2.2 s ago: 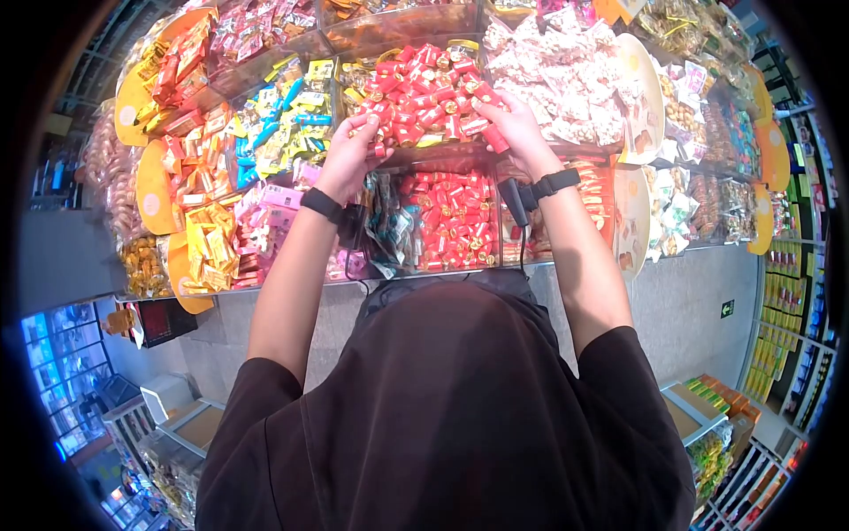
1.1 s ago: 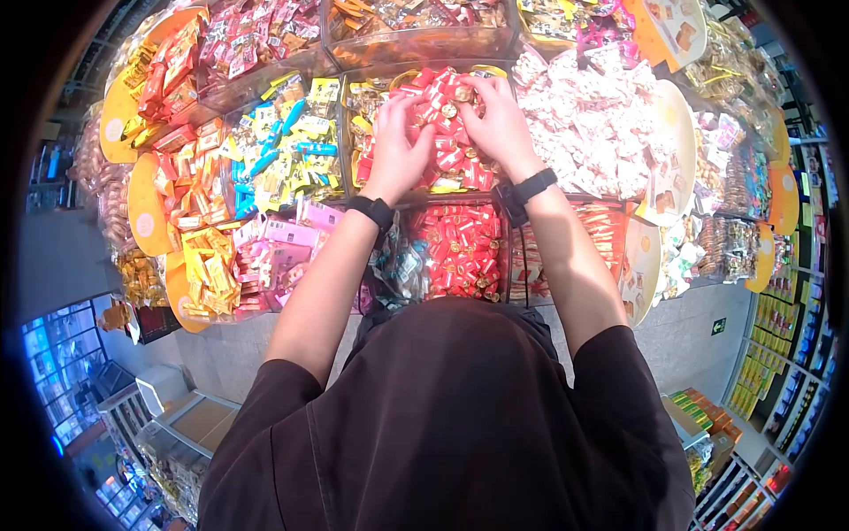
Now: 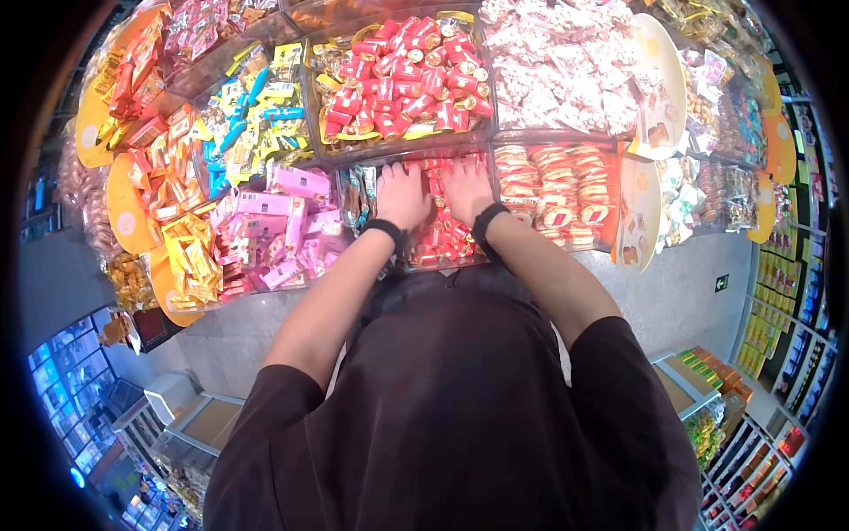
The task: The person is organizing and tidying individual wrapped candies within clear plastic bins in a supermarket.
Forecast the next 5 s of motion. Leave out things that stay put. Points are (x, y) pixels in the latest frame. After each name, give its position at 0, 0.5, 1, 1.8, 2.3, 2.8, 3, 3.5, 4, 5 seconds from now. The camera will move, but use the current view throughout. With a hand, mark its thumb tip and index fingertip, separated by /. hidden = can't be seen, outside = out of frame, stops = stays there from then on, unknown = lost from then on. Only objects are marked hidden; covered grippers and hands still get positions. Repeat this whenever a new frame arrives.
left hand: (427, 196)/(413, 170) (426, 226)/(427, 207) (422, 200)/(424, 177) (436, 240)/(438, 218) (459, 262)/(437, 233) (440, 257)/(440, 230) (436, 260)/(444, 230) (424, 268)/(444, 244) (414, 267)/(442, 249) (418, 260)/(429, 249)
right hand: (453, 191)/(449, 171) (456, 203)/(456, 178) (455, 213)/(450, 191) (447, 219)/(447, 203) (448, 223)/(450, 203) (451, 224)/(450, 202) (457, 233)/(451, 205) (460, 234)/(457, 207) (455, 242)/(458, 216) (450, 240)/(459, 220)

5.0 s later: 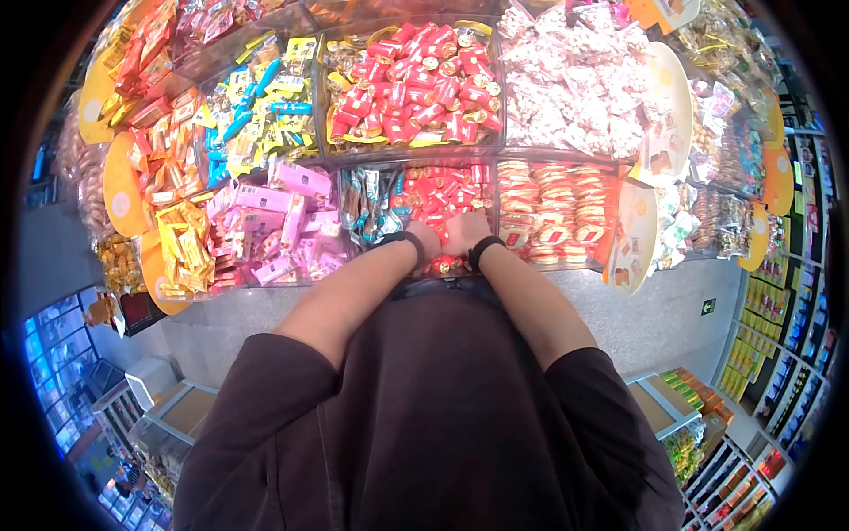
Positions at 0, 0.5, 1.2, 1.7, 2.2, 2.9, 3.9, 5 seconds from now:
handful of red wrapped candies: (443, 232) (438, 232) (439, 213) (437, 145) (448, 41) (449, 59) hidden hidden
left hand: (412, 268)/(423, 257) (416, 266)/(433, 249) (443, 231)/(445, 211) (419, 124)/(427, 124) (449, 24)/(440, 25) (429, 40)/(403, 11) (441, 267)/(443, 258) (441, 240)/(433, 241)
right hand: (444, 250)/(455, 231) (442, 242)/(453, 229) (445, 183)/(438, 186) (444, 122)/(445, 124) (460, 22)/(452, 30) (479, 36)/(476, 22) (442, 267)/(447, 241) (435, 265)/(451, 241)

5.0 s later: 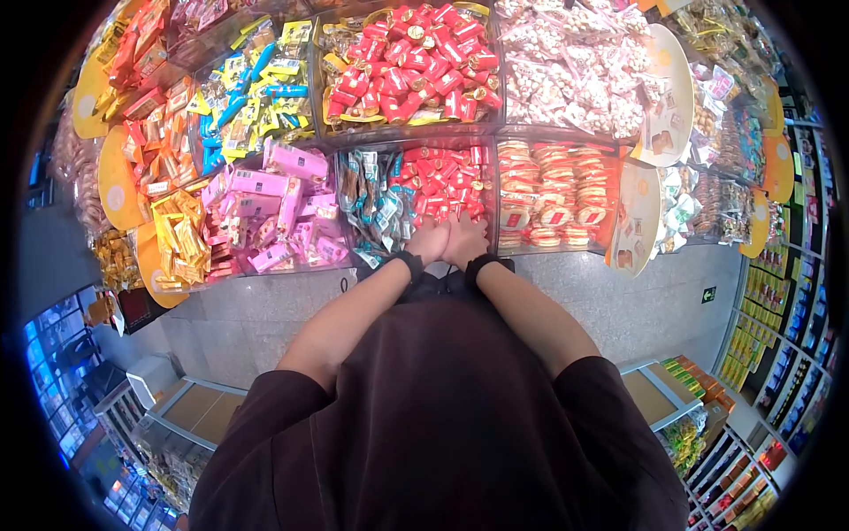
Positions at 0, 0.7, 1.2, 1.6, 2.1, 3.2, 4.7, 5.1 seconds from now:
handful of red wrapped candies: hidden (449, 223) (444, 225) (451, 219) (454, 195) (431, 25) hidden hidden
left hand: (442, 222)/(433, 224) (443, 215)/(438, 224) (438, 206)/(448, 215) (447, 207)/(449, 215) (444, 178)/(446, 184) (373, 1)/outside (433, 185)/(433, 157) (448, 237)/(446, 224)
right hand: (436, 247)/(453, 223) (441, 230)/(454, 216) (449, 213)/(450, 214) (455, 211)/(456, 209) (458, 191)/(462, 172) (493, 9)/(480, 11) (447, 180)/(456, 164) (451, 233)/(453, 220)

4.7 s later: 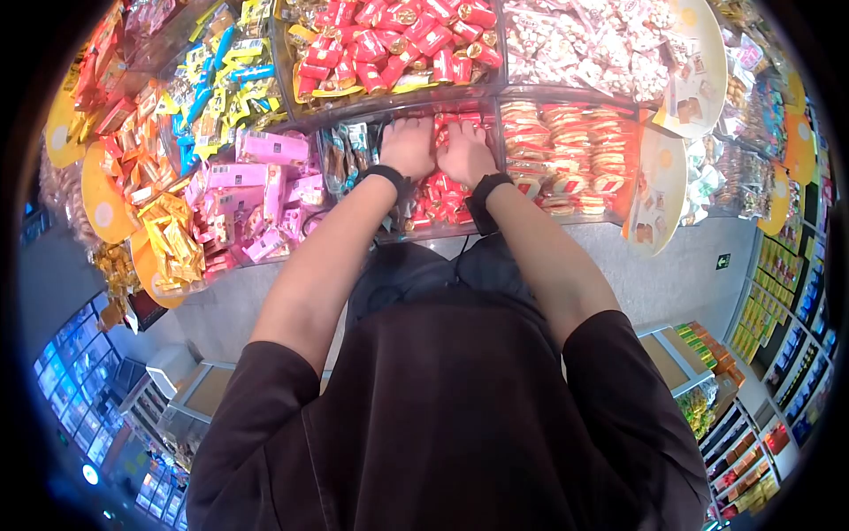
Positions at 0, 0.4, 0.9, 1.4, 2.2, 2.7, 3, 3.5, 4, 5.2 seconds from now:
handful of red wrapped candies: hidden hidden (438, 198) (445, 192) (449, 188) (446, 185) (448, 154) outside (334, 21) (334, 21)
left hand: (429, 155)/(428, 124) (449, 213)/(447, 198) (445, 212)/(422, 189) (437, 183)/(438, 192) (431, 172)/(455, 177) (432, 173)/(458, 176) (432, 143)/(452, 138) outside (278, 26)/(283, 26) (443, 155)/(426, 140)
right hand: (445, 148)/(455, 130) (453, 206)/(455, 191) (433, 195)/(451, 162) (443, 190)/(453, 179) (440, 183)/(456, 175) (438, 182)/(451, 175) (435, 149)/(442, 139) outside (450, 151)/(451, 150) (447, 149)/(457, 143)

